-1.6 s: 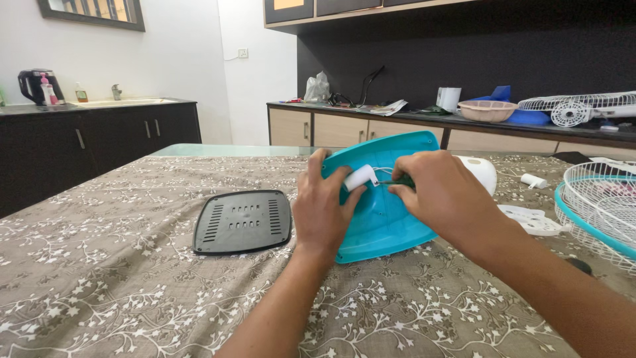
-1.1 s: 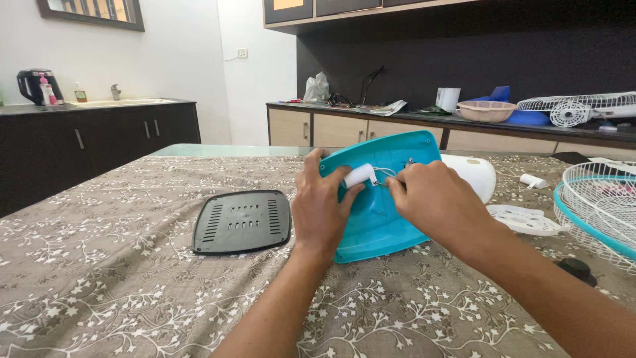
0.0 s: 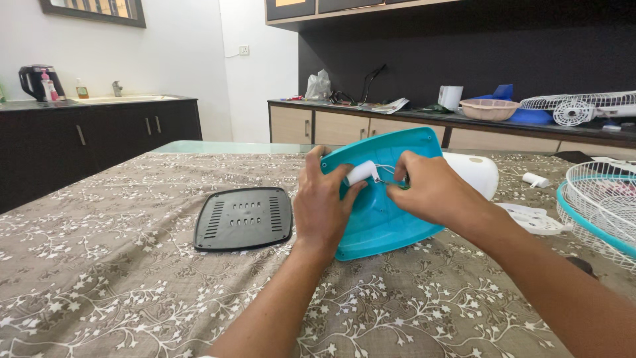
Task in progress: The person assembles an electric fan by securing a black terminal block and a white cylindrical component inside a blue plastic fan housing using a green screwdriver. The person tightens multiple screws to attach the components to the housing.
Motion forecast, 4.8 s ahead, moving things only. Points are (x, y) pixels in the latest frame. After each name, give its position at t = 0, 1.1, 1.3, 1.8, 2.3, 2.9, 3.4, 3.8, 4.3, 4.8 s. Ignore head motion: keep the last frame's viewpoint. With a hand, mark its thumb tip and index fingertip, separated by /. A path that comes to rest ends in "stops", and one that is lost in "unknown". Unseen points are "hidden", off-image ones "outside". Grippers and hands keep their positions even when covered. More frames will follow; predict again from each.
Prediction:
right hand: (390, 192)/(400, 183) (386, 175)/(390, 175) (388, 189)/(396, 178) (387, 181)/(402, 185) (390, 183)/(405, 190) (394, 182)/(403, 201) (392, 180)/(398, 206) (397, 191)/(403, 181) stops

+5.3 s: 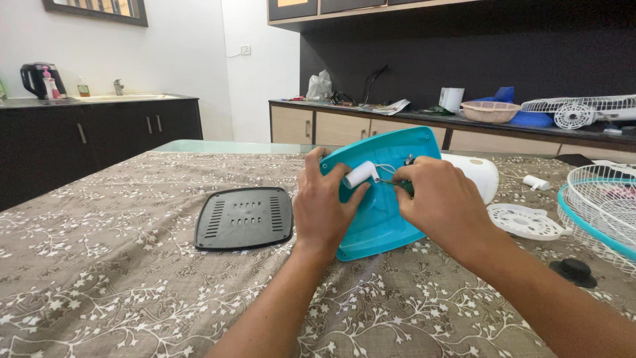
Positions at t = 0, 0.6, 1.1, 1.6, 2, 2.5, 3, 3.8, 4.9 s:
teal plastic fan housing: (383, 193) (383, 195) (382, 194) (384, 193) (380, 194) (366, 159) (343, 181) (352, 175) (361, 185)
green screwdriver: (403, 184) (392, 184) (392, 181) (467, 177) (465, 178) (463, 180) (436, 193) hidden hidden
white cylindrical capacitor: (360, 174) (362, 175) (361, 174) (366, 172) (356, 176) (328, 165) (318, 202) (328, 202) (333, 210)
left hand: (365, 187)/(347, 175) (364, 187)/(350, 172) (365, 187)/(349, 172) (346, 170)/(317, 137) (316, 169)/(312, 173) (289, 181)/(295, 182) (295, 162)/(298, 174) (288, 163)/(320, 171) (297, 168)/(322, 194)
right hand: (398, 191)/(396, 182) (391, 186)/(407, 194) (391, 185)/(404, 192) (453, 171)/(459, 176) (463, 187)/(449, 210) (433, 182)/(425, 174) (412, 201)/(405, 189) (425, 182)/(405, 202) (422, 186)/(404, 215)

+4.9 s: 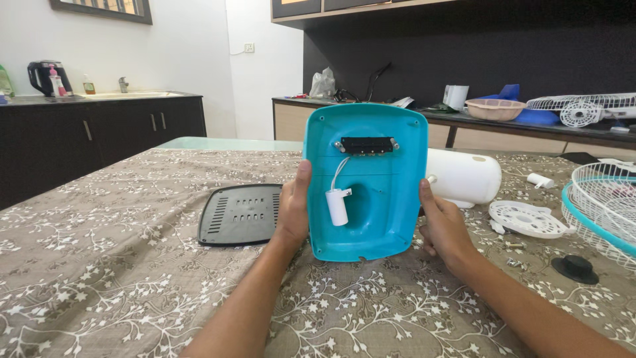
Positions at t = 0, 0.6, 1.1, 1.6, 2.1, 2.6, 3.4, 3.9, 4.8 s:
green screwdriver: hidden hidden hidden hidden (456, 182) (499, 244) (474, 254) stops
left hand: (301, 164)/(326, 191) (301, 163)/(326, 191) (302, 163)/(327, 189) (301, 162)/(327, 187) (272, 152)/(302, 164) (261, 157)/(282, 185) (262, 156)/(273, 178) (265, 142)/(292, 170) (305, 157)/(312, 162)
right hand: (426, 182)/(407, 211) (428, 181)/(409, 211) (425, 180)/(410, 209) (422, 181)/(409, 203) (443, 183)/(441, 180) (466, 236)/(472, 231) (442, 199)/(447, 197) (433, 194)/(435, 190) (473, 229)/(481, 223)

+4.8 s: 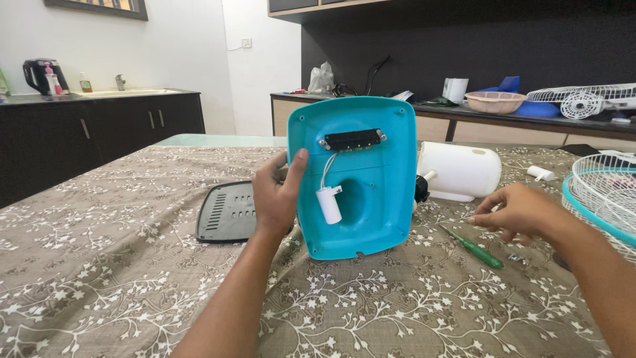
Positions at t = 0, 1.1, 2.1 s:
right hand: (474, 225)/(482, 218) (503, 242)/(501, 234) (532, 237)/(531, 225)

